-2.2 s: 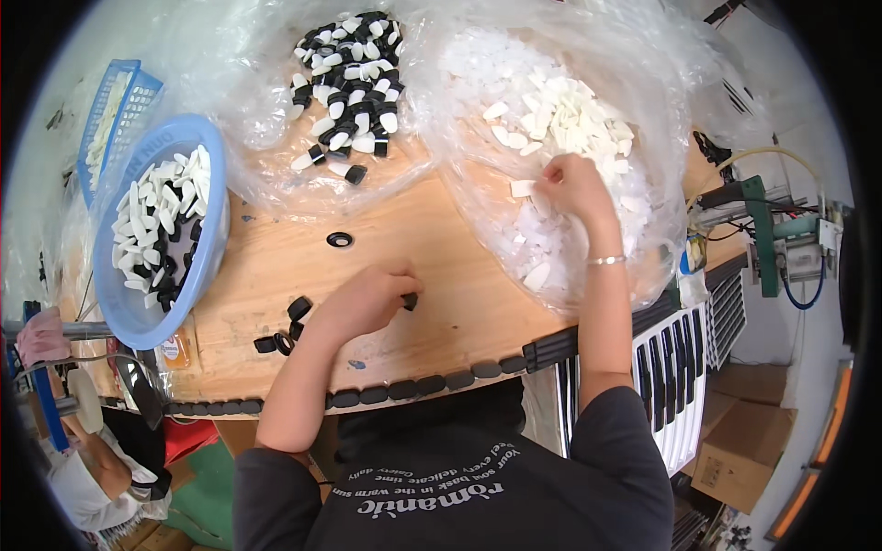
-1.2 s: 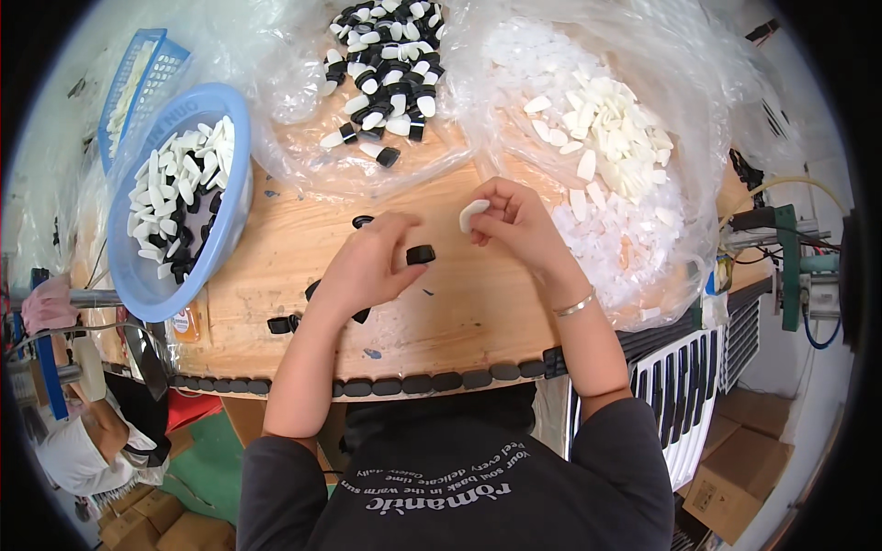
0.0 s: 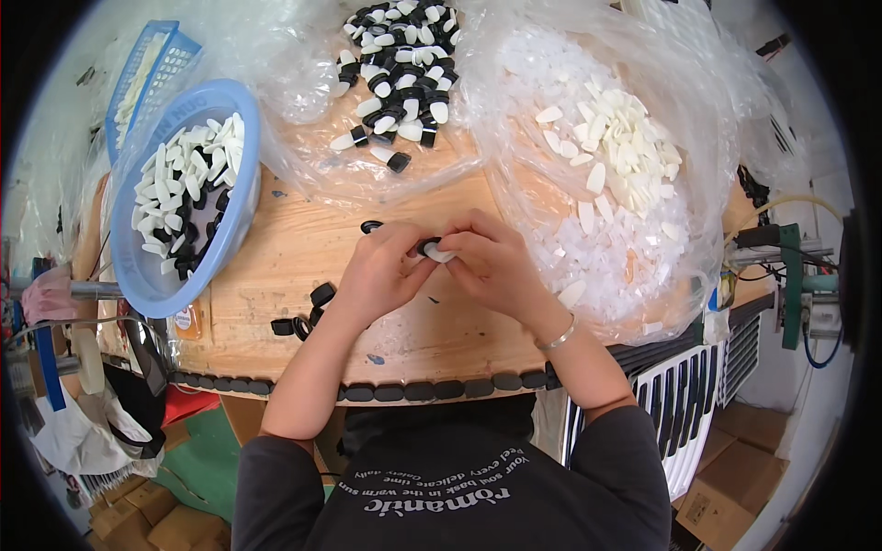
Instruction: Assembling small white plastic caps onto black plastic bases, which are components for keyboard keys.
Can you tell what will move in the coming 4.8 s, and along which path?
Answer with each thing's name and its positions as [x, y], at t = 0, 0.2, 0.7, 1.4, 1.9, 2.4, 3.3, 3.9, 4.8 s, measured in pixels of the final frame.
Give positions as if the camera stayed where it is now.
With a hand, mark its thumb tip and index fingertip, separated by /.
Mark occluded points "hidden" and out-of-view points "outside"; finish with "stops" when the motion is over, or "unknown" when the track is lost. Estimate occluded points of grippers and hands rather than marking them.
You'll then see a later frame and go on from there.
black plastic base: [429, 248] [428, 251] [442, 230] [447, 240] [439, 245] [446, 232] [435, 246] [440, 251] [444, 256]
flat white rounded cap: [440, 253] [441, 258] [465, 233] [450, 239] [442, 244] [446, 232] [433, 246] [430, 257] [424, 274]
small translucent plastic insert: hidden hidden hidden hidden hidden hidden [582, 215] [538, 229] [448, 257]
left hand: [432, 261]/[435, 235] [433, 260]/[434, 235] [428, 243]/[428, 234] [421, 246]/[431, 236] [428, 245]/[437, 238] [437, 250]/[435, 216] [431, 262]/[425, 222] [437, 260]/[439, 228] [440, 267]/[440, 234]
right hand: [454, 260]/[443, 248] [453, 262]/[441, 249] [448, 246]/[443, 228] [447, 256]/[466, 220] [450, 259]/[452, 245] [451, 252]/[456, 235] [568, 226]/[567, 220] [456, 251]/[461, 244] [444, 269]/[446, 234]

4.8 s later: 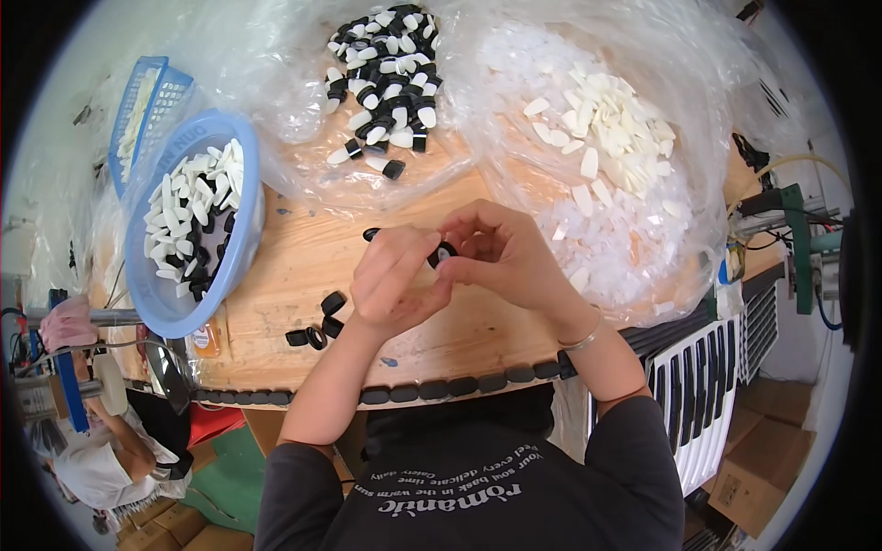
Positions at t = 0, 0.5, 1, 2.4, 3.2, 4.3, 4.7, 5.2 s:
black plastic base: [441, 255] [440, 257] [439, 258] [386, 232] [409, 227] [425, 247] [428, 245] [435, 249]
flat white rounded cap: [423, 274] hidden hidden [367, 256] [406, 227] [418, 239] [422, 243] hidden
small translucent plastic insert: hidden hidden hidden hidden [529, 110] [434, 245] [463, 224] [436, 250]
left hand: [438, 266]/[433, 233] [438, 267]/[434, 230] [437, 268]/[436, 230] [406, 244]/[381, 208] [421, 245]/[404, 206] [439, 262]/[424, 227] [439, 256]/[426, 220] [438, 258]/[432, 222]
right hand: [442, 267]/[441, 233] [443, 255]/[434, 226] [446, 258]/[430, 232] [529, 154]/[524, 151] [537, 111]/[536, 108] [438, 247]/[439, 235] [463, 232]/[468, 227] [447, 249]/[460, 253]

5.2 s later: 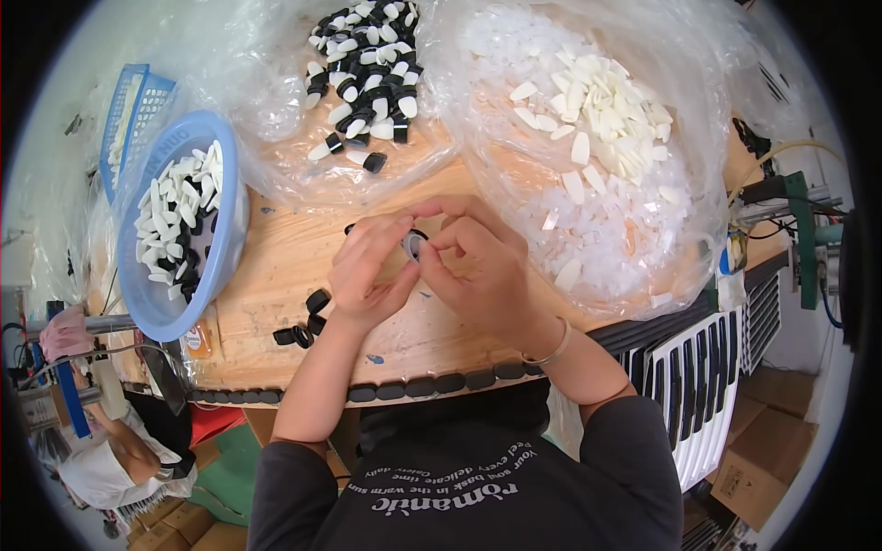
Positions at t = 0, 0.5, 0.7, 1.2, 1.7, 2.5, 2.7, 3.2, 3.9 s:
black plastic base: [415, 244] [414, 252] [414, 254] [417, 235] [436, 207] hidden hidden hidden hidden
flat white rounded cap: hidden hidden hidden [401, 253] [409, 223] hidden hidden hidden hidden
assembled black and white piece: hidden hidden hidden hidden hidden hidden hidden [392, 47] [370, 215]
left hand: [420, 253]/[410, 217] [424, 256]/[415, 224] [426, 257]/[417, 226] [423, 249]/[417, 209] [387, 225]/[391, 230] [326, 271]/[319, 251] [355, 325]/[354, 293] [383, 303]/[385, 275] [340, 220]/[344, 218]
right hand: [426, 244]/[439, 248] [416, 246]/[420, 223] [414, 243]/[416, 218] [422, 234]/[413, 213] [428, 223]/[424, 211] [480, 163]/[479, 146] [485, 172]/[480, 156] [385, 84]/[387, 73] [377, 233]/[363, 197]

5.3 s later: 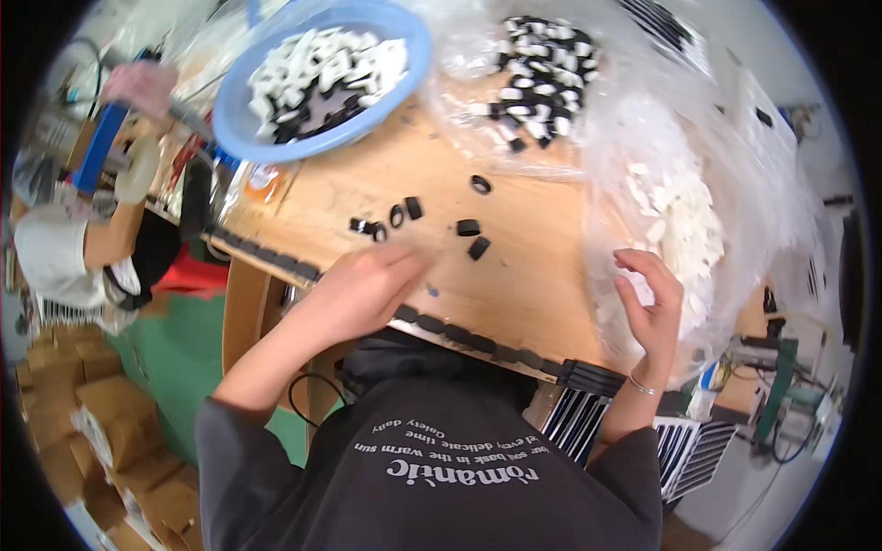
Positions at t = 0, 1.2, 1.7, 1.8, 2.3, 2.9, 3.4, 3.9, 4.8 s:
black plastic base: [469, 227] [525, 189] [512, 201] [515, 203] [527, 195] [534, 203] [543, 198] [542, 204] [543, 207]
flat white rounded cap: hidden [632, 191] [534, 207] [534, 204] [546, 205] [546, 213] [555, 211] [553, 217] [538, 211]
left hand: [407, 291]/[422, 266] [523, 196]/[539, 180] [513, 209]/[529, 199] [518, 206]/[534, 195] [526, 212]/[530, 189] [523, 217]/[534, 189] [522, 209]/[528, 194] [521, 202]/[525, 198] [522, 211]/[525, 203]
right hand: [623, 276]/[623, 257] [634, 211]/[633, 196] [528, 212]/[529, 202] [532, 211]/[533, 201] [541, 208]/[547, 200] [539, 216]/[537, 203] [539, 209]/[532, 194] [534, 214]/[539, 197] [534, 217]/[548, 214]

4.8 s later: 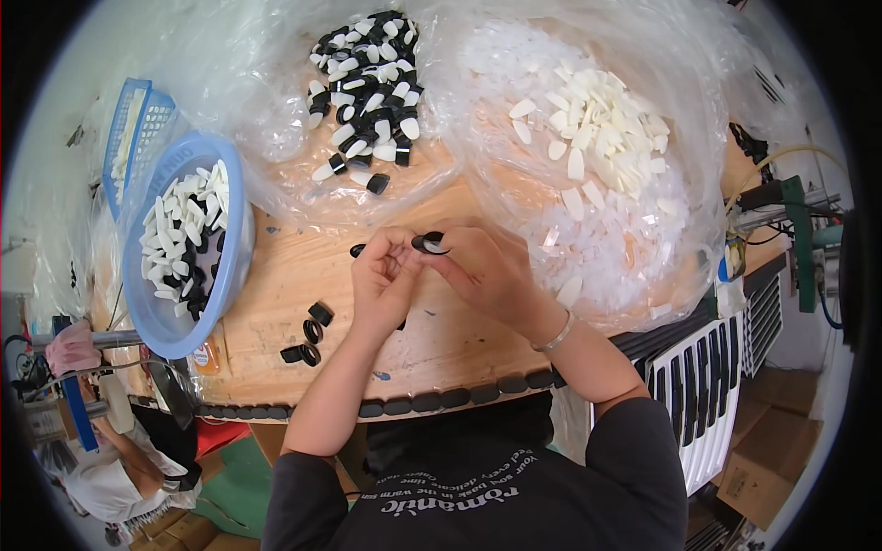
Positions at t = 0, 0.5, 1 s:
left hand: [420, 252]/[418, 243] [429, 255]/[417, 222] [435, 260]/[423, 231]

